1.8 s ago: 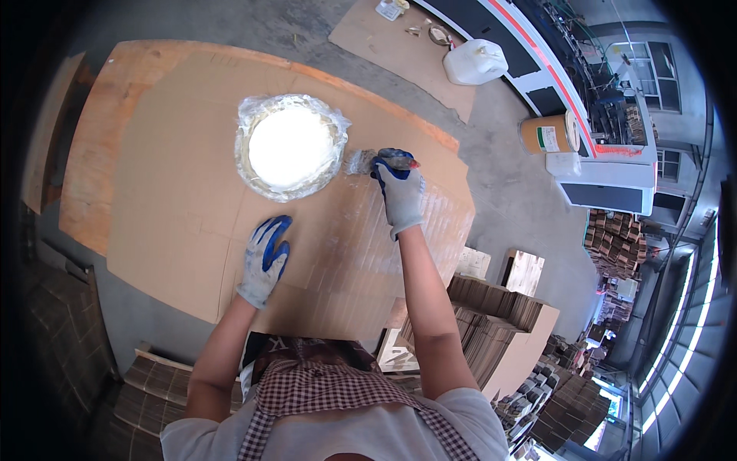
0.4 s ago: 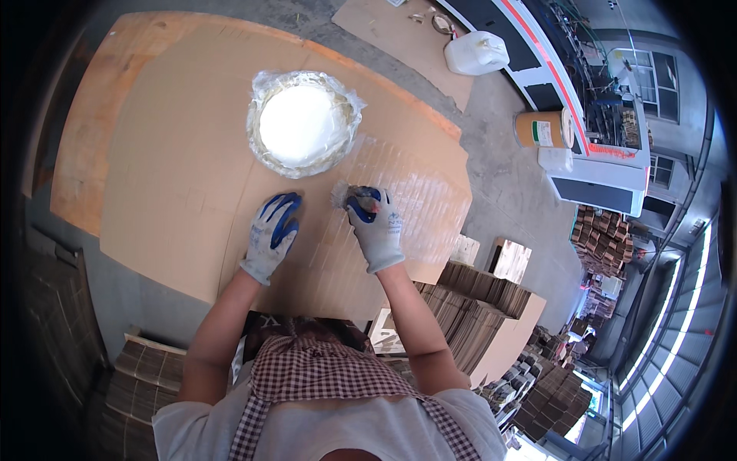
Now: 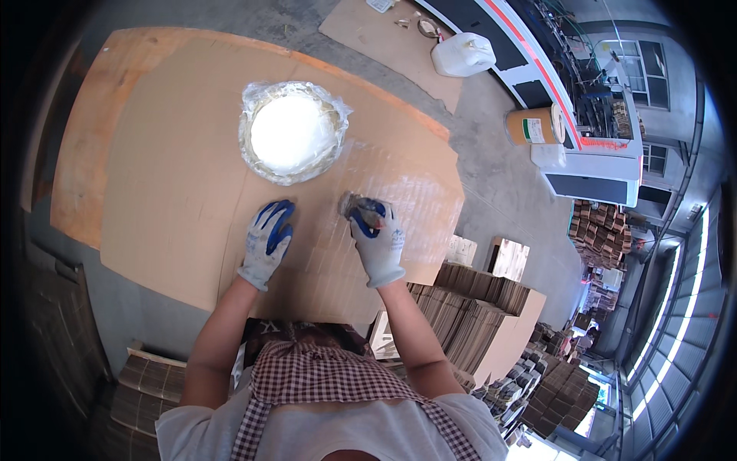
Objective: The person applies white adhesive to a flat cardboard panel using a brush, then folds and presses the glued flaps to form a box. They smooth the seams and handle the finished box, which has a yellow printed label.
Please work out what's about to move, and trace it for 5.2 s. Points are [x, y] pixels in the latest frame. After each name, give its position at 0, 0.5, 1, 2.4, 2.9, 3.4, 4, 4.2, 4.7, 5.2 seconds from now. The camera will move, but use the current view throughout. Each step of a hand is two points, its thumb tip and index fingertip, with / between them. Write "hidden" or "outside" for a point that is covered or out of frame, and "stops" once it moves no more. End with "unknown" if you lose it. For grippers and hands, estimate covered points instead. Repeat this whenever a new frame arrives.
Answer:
plastic-lined bowl of white glue: [293, 133] [293, 133] [293, 133] [306, 129] [163, 257] [121, 350] [67, 293] [61, 268] [75, 228] [71, 228]
glue brush: [360, 211] [386, 155] [385, 147] [357, 139] [207, 261] [120, 329] [62, 277] [58, 250] [74, 215] [87, 214]
right hand: [352, 218]/[361, 203] [381, 160]/[389, 155] [377, 139]/[393, 144] [386, 131]/[360, 126] [235, 206]/[211, 211] [114, 311]/[113, 313] [61, 262]/[64, 266] [58, 235]/[61, 240] [78, 203]/[78, 208] [90, 203]/[91, 208]

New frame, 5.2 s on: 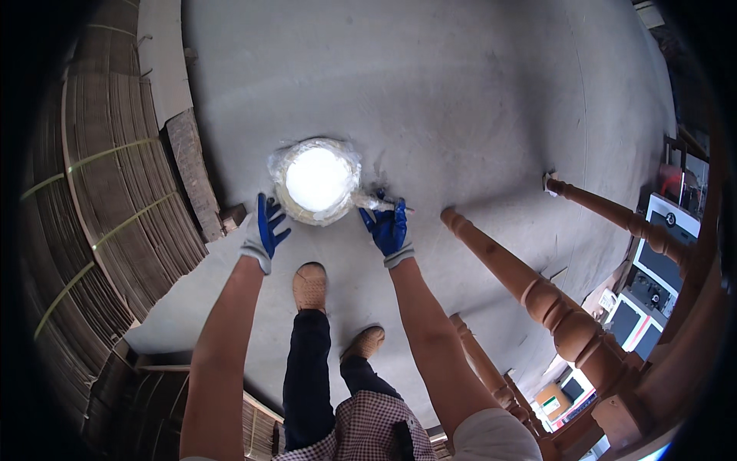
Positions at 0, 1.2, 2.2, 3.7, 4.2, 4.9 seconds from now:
glue brush: [378, 204] [364, 186] stops
cardboard box blank with yellow printed face: [534, 454] [534, 454] [534, 454] outside [572, 449] [553, 397]
left hand: [261, 194]/[275, 200] outside outside outside outside/[605, 452] outside
right hand: [401, 200]/[381, 188] outside/[448, 456] outside outside outside [612, 426]/[620, 418]

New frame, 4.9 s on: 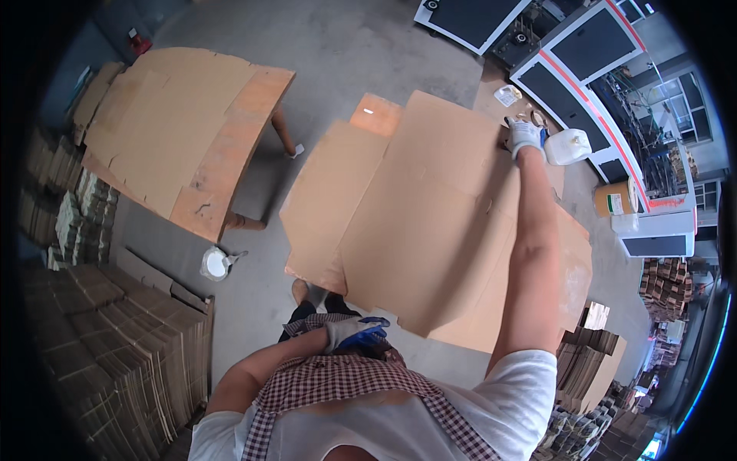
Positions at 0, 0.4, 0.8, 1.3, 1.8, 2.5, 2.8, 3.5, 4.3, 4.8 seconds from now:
cardboard box blank with yellow printed face: [415, 213] [407, 211] [400, 209] [385, 206] [381, 205] [366, 197] [366, 197] [418, 232] [411, 233] [410, 247]
cardboard box blank with yellow printed face: [170, 127] [170, 127] [170, 127] [168, 130] [164, 133] [171, 151] [176, 147] [190, 138] [191, 139] [188, 144]
left hand: [370, 347]/[384, 338] [287, 277]/[285, 262] [188, 225]/[164, 204] [172, 219]/[171, 227] [168, 220]/[168, 225] [186, 241]/[169, 234] [178, 237]/[186, 235] [190, 236]/[201, 227] [206, 228]/[219, 220] [207, 228]/[219, 220]
right hand: [513, 137]/[510, 122] [339, 236]/[354, 209] [354, 252]/[378, 230] [359, 261]/[376, 257] [346, 248]/[355, 243] [248, 218]/[254, 209] [260, 225]/[265, 220] [430, 309]/[445, 322] [380, 287]/[376, 299] [370, 313]/[372, 316]

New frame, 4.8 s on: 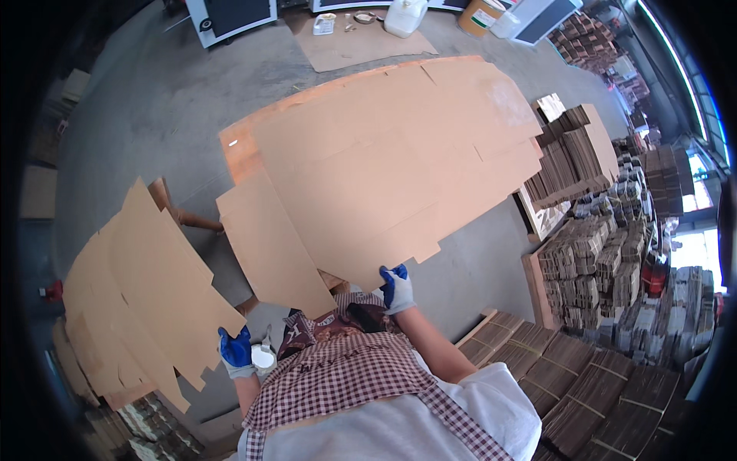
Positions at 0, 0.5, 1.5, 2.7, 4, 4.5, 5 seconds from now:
cardboard box blank with yellow printed face: [363, 190] [393, 170] stops
cardboard box blank with yellow printed face: [150, 294] [165, 282] [216, 239] [226, 185] [231, 182] [232, 182] [239, 183]
left hand: [220, 331]/[222, 317] [236, 320]/[234, 307] [291, 345]/[293, 340] [273, 205]/[269, 187] [281, 207]/[276, 188] [284, 208]/[279, 188] [289, 206]/[284, 187]
right hand: [384, 263]/[387, 263] [422, 243]/[430, 238] [303, 320]/[298, 318] [317, 319]/[313, 324] stops

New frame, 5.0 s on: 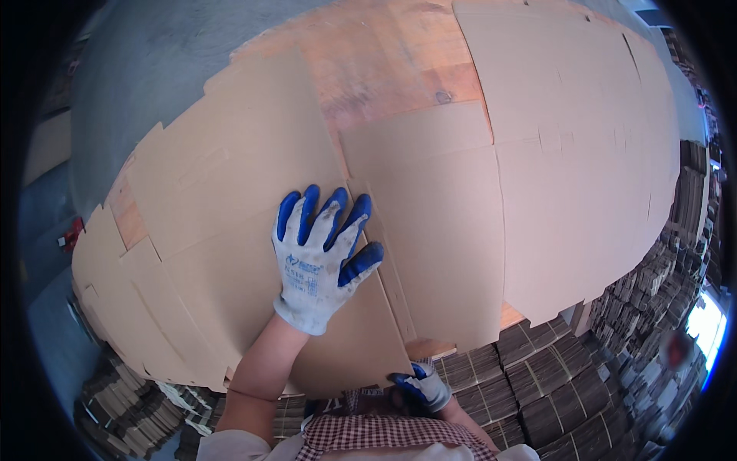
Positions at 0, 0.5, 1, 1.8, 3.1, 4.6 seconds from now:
cardboard box blank with yellow printed face: [253, 225] [260, 257] [256, 267] [255, 269] [273, 272] [277, 256]
left hand: [373, 246]/[365, 206] [387, 244]/[383, 209] [381, 235]/[380, 203] [379, 235]/[375, 198] [384, 233]/[379, 199] [401, 249]/[396, 216]
right hand: [397, 378]/[387, 373] [402, 378]/[393, 365] [390, 372]/[376, 377] [386, 368]/[371, 376] [394, 367]/[377, 378] [420, 379]/[419, 358]

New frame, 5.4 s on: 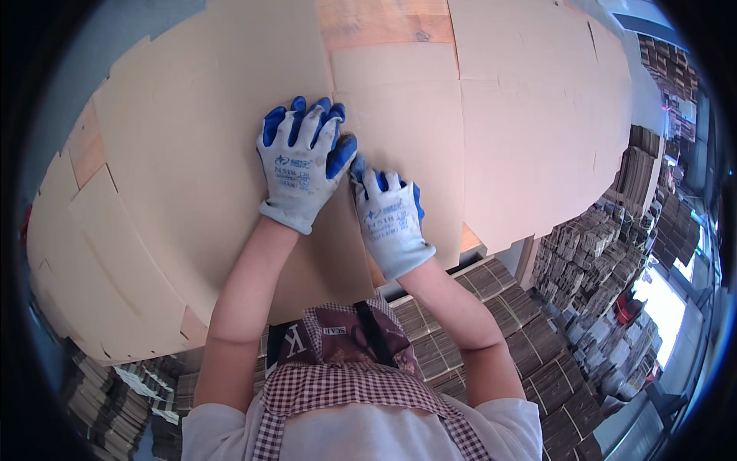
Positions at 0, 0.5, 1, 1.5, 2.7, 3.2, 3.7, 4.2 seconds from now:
cardboard box blank with yellow printed face: [501, 121] [501, 121] [467, 94] [469, 84] [309, 103] [304, 117] [330, 95] [334, 91]
cardboard box blank with yellow printed face: [219, 173] [209, 179] [153, 167] [152, 176] [141, 213] [141, 213] [141, 213] [173, 212]
left hand: [348, 139]/[341, 112] [320, 140]/[310, 103] [267, 138]/[251, 81] [266, 137]/[260, 84] [303, 167]/[299, 127] [252, 268]/[236, 239] [213, 259]/[183, 242] [150, 315]/[142, 318]
right hand: [369, 208]/[363, 169] [410, 250]/[415, 225] [512, 230]/[509, 221] [485, 225]/[482, 217] [374, 291]/[365, 258] [336, 261]/[350, 216] [258, 131]/[269, 72] [258, 124]/[260, 69]

